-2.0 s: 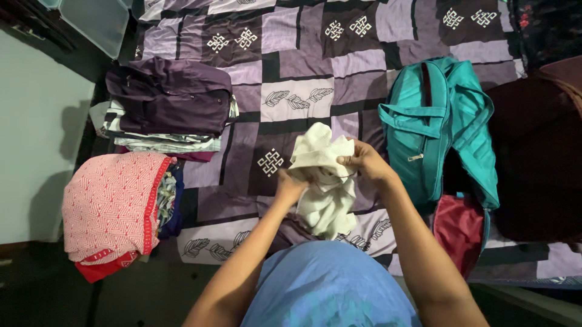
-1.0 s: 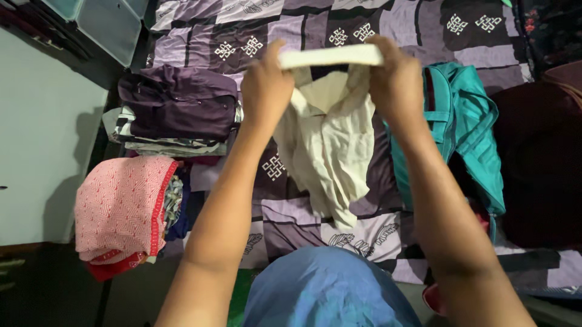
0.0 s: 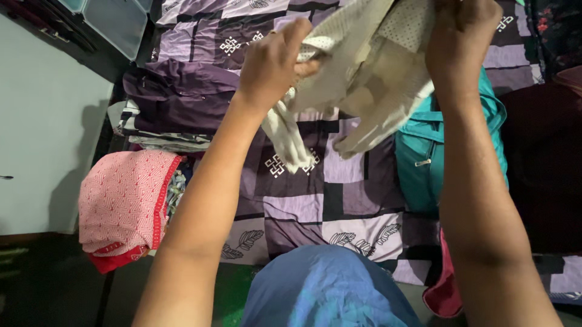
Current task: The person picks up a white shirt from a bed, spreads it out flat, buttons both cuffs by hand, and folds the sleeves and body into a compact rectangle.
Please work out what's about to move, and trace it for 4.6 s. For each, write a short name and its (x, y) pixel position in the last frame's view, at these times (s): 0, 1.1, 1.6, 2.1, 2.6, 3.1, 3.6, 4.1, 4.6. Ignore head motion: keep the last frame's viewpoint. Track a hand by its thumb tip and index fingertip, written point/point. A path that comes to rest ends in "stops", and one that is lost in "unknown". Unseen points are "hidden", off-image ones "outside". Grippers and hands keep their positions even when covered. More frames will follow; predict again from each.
white long-sleeved shirt: (359, 73) (313, 76) (319, 86) (333, 87) (355, 151) (321, 133) (312, 126) (316, 133) (311, 129)
left hand: (308, 53)/(300, 29) (221, 13)/(220, 9) (214, 23)/(206, 23) (221, 23)/(213, 17) (194, 137)/(190, 135) (256, 61)/(250, 58) (276, 161)/(271, 161) (271, 177)/(244, 182) (255, 165)/(252, 158)
right hand: outside/(447, 9) (397, 69)/(412, 40) (454, 35)/(441, 29) (485, 29)/(480, 33) (468, 62)/(457, 57) (400, 54)/(404, 54) (355, 160)/(358, 155) (356, 178)/(364, 167) (322, 180)/(320, 168)

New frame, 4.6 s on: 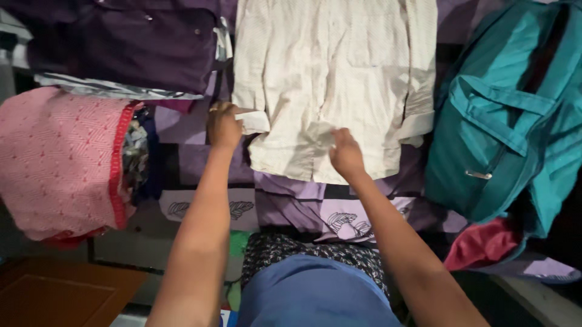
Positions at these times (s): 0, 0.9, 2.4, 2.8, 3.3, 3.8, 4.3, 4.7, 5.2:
left hand: (241, 119)/(237, 109) (239, 108)/(231, 105) (279, 125)/(262, 104) (276, 137)/(270, 121) (255, 123)/(265, 118) (255, 119)/(256, 102) (273, 147)/(254, 124) (295, 148)/(283, 139) (362, 132)/(360, 92)
right hand: (333, 150)/(333, 133) (273, 92)/(275, 88) (287, 112)/(278, 93) (286, 147)/(266, 118) (282, 139)/(274, 123) (286, 125)/(289, 119) (342, 128)/(345, 118) (400, 127)/(415, 118) (371, 122)/(365, 114)

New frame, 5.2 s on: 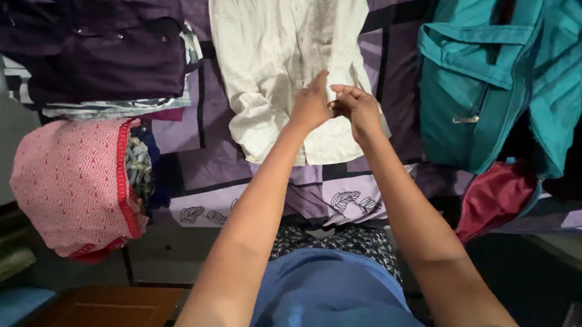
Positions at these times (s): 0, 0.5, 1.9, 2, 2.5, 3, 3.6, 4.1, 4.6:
left hand: (337, 106)/(326, 68) (335, 100)/(339, 86) (329, 92)/(334, 74) (331, 90)/(336, 74) (326, 83)/(318, 72) (307, 82)/(302, 66) (343, 95)/(330, 84) (318, 83)/(309, 77) (264, 111)/(251, 93)
right hand: (341, 94)/(335, 88) (350, 97)/(348, 82) (344, 106)/(334, 77) (339, 104)/(337, 79) (344, 87)/(354, 69) (364, 80)/(371, 82) (356, 94)/(367, 87) (348, 106)/(348, 94) (416, 94)/(412, 78)

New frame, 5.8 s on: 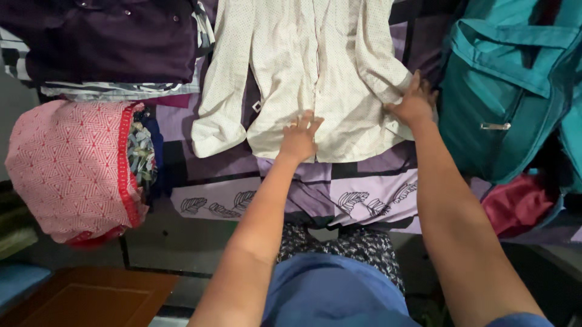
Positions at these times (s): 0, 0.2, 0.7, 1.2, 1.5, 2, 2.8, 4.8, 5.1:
white long-sleeved shirt: (307, 56) (309, 57) (278, 55) (286, 57) (292, 61) (276, 67) (351, 36) (440, 62) (392, 230)
left hand: (313, 146)/(321, 121) (313, 144)/(320, 122) (309, 90)/(296, 86) (345, 120)/(343, 106) (339, 109)/(331, 110) (294, 56)/(290, 48) outside (159, 89)/(165, 45) (138, 228)/(151, 187)
right hand: (386, 107)/(421, 70) (372, 105)/(404, 72) (300, 136)/(294, 109) (334, 62)/(344, 45) (348, 61)/(350, 38) (311, 102)/(304, 95) outside outside outside

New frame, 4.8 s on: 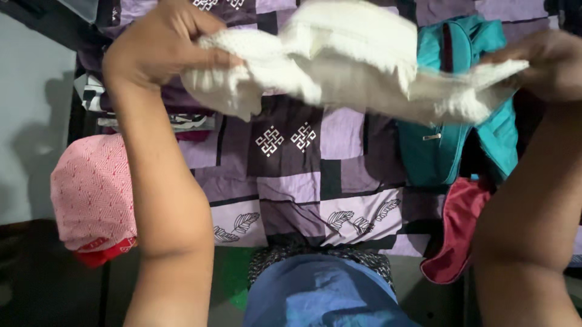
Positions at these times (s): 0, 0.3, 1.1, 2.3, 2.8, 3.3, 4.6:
white long-sleeved shirt: (350, 68) (347, 175) (311, 92) (319, 101) (317, 103) (321, 104) (310, 83)
left hand: (229, 64)/(230, 54) (206, 134)/(212, 118) (275, 75)/(274, 63) (273, 158)/(270, 157) (261, 158)/(250, 162) (233, 157)/(228, 158) (251, 120)/(231, 113)
right hand: (499, 65)/(484, 57) (475, 89)/(466, 82) unknown

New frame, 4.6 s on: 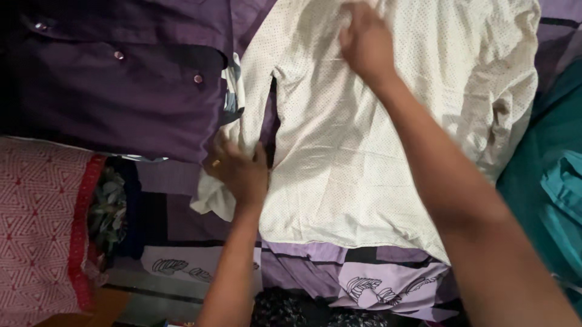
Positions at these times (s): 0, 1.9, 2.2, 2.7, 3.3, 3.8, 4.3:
white long-sleeved shirt: (377, 114) (407, 132) (411, 128) (414, 133) (414, 145) (424, 150) (412, 149)
left hand: (258, 146)/(225, 134) (321, 217)/(321, 202) (313, 235)/(323, 228) (326, 244)/(323, 231) (361, 116)/(355, 92) (346, 31)/(369, 39) (351, 40)/(361, 42)

